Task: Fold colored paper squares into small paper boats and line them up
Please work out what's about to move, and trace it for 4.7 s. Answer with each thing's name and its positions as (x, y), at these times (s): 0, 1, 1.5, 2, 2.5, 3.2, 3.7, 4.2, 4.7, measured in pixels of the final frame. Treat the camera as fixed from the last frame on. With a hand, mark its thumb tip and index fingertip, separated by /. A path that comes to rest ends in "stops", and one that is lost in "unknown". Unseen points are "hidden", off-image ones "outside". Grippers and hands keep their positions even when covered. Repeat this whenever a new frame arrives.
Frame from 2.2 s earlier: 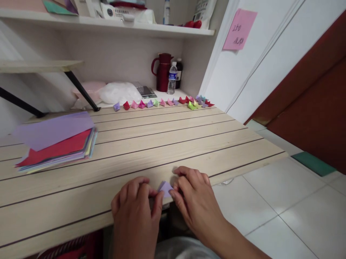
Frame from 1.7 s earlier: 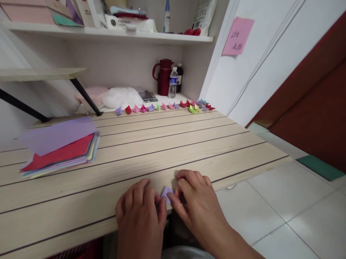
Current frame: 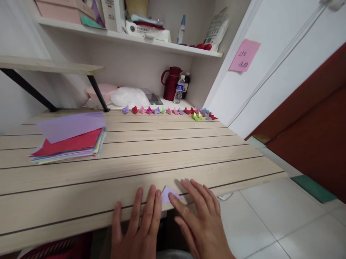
folded lavender paper: (169, 195) (169, 195) (170, 205) (144, 168) (156, 123) (160, 128) (167, 124) (164, 132) (162, 133)
left hand: (146, 226)/(163, 196) (152, 225)/(168, 198) (162, 211)/(166, 203) (148, 174)/(144, 177) (159, 123)/(158, 131) (164, 129)/(162, 137) (159, 126)/(159, 132) (164, 130)/(164, 132) (164, 132)/(164, 133)
right hand: (184, 217)/(173, 200) (193, 213)/(177, 199) (186, 219)/(176, 219) (187, 153)/(177, 152) (158, 121)/(159, 127) (164, 121)/(166, 132) (170, 118)/(170, 128) (164, 123)/(166, 134) (164, 123)/(167, 135)

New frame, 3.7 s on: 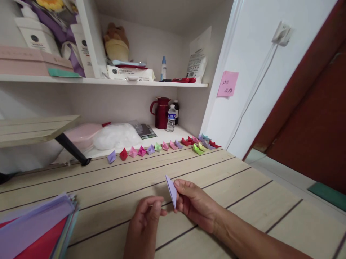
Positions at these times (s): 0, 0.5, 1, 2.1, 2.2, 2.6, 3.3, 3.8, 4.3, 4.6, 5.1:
folded lavender paper: (172, 191) (170, 209) (168, 212) (158, 209) (158, 208) (159, 207) (166, 209) (164, 216) (156, 209) (161, 212) (163, 201)
left hand: (161, 201)/(162, 201) (170, 208)/(170, 205) (170, 209)/(170, 206) (158, 212)/(155, 213) (157, 213)/(155, 214) (157, 211)/(154, 214) (159, 214)/(152, 206) (158, 221)/(158, 211) (152, 213)/(148, 207) (155, 215)/(158, 207) (162, 213)/(156, 193)
right hand: (174, 182)/(177, 195) (168, 195)/(173, 210) (168, 196)/(174, 210) (165, 225)/(157, 196) (165, 224)/(157, 197) (167, 213)/(160, 198) (172, 211)/(169, 211) (165, 218)/(168, 216) (167, 226)/(160, 191) (170, 212)/(160, 218) (166, 209)/(162, 208)

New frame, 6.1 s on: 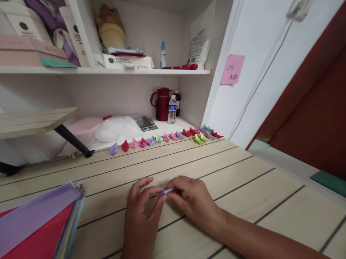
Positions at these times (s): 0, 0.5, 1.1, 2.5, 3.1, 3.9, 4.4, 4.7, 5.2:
folded lavender paper: (167, 191) (147, 184) (161, 192) (164, 185) (160, 193) (165, 197) (166, 197) (164, 195) (168, 197)
left hand: (161, 195)/(161, 192) (145, 183)/(150, 184) (159, 192)/(157, 198) (162, 194)/(163, 193) (161, 192)/(161, 195) (165, 199)/(165, 207) (165, 198)/(164, 209) (161, 198)/(163, 197) (158, 199)/(155, 195)
right hand: (168, 195)/(167, 195) (174, 174)/(162, 186) (159, 207)/(169, 204) (163, 191)/(173, 198) (156, 207)/(168, 206) (167, 198)/(176, 202) (164, 191)/(167, 196) (168, 194)/(167, 198) (175, 192)/(170, 196)

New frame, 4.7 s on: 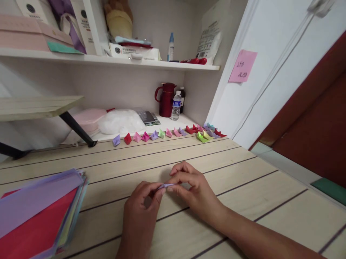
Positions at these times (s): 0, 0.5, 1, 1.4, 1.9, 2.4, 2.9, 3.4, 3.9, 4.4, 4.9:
folded lavender paper: (165, 186) (169, 189) (175, 164) (171, 170) (164, 182) (163, 185) (158, 182) (162, 186) (163, 185) (165, 187) (168, 188)
left hand: (162, 189)/(164, 189) (159, 190)/(156, 186) (158, 182)/(157, 183) (162, 186)/(164, 185) (157, 181)/(162, 202) (159, 182)/(150, 207) (157, 181)/(150, 202) (159, 183)/(150, 205) (159, 183)/(158, 200) (162, 183)/(157, 205) (162, 183)/(156, 207)
right hand: (169, 186)/(168, 189) (177, 185)/(172, 187) (178, 165)/(179, 168) (175, 171)/(176, 173) (169, 177)/(169, 182) (170, 181)/(163, 179) (165, 206)/(165, 164) (162, 217)/(162, 167) (166, 213)/(163, 169) (168, 210)/(163, 173) (164, 196)/(166, 183)

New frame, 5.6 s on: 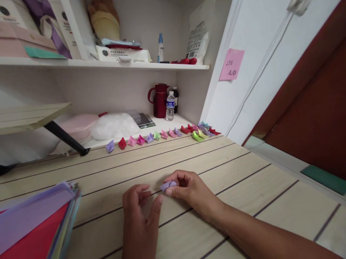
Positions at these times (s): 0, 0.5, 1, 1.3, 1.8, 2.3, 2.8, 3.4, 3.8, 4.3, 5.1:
folded lavender paper: (169, 186) (168, 196) (164, 197) (165, 196) (163, 197) (162, 199) (155, 199) (166, 194) (168, 194) (163, 193) (168, 203)
left hand: (159, 194)/(147, 188) (164, 198)/(164, 196) (159, 196)/(159, 197) (159, 197)/(160, 197) (160, 195)/(159, 196) (160, 195)/(162, 194) (155, 198)/(153, 203) (157, 203)/(163, 197) (159, 203)/(165, 198) (156, 200)/(161, 196) (161, 208)/(173, 215)
right hand: (163, 192)/(165, 187) (161, 211)/(164, 202) (161, 203)/(161, 180) (162, 204)/(159, 184) (161, 202)/(164, 196) (164, 196)/(163, 199) (158, 215)/(155, 189) (163, 210)/(159, 189) (173, 204)/(161, 192) (169, 198)/(161, 186) (169, 198)/(172, 200)

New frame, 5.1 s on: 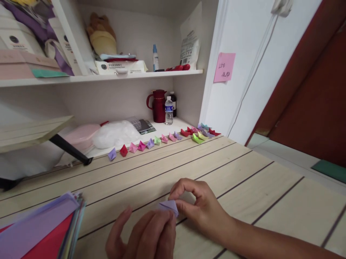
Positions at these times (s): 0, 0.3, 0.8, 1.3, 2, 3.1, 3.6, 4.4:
folded lavender paper: (169, 208) (169, 207) (162, 205) (162, 202) (165, 200) (169, 209) (168, 210) (166, 206)
left hand: (162, 213)/(174, 219) (164, 211)/(169, 216) (157, 202)/(156, 207) (157, 205)/(161, 212) (164, 210)/(171, 215) (164, 208)/(163, 206) (163, 206)/(162, 202) (161, 203)/(160, 202)
right hand: (170, 202)/(173, 205) (170, 202)/(173, 205) (169, 201)/(164, 190) (170, 207)/(162, 197) (178, 211)/(161, 197) (172, 202)/(167, 204) (168, 202)/(167, 203) (169, 211)/(159, 189)

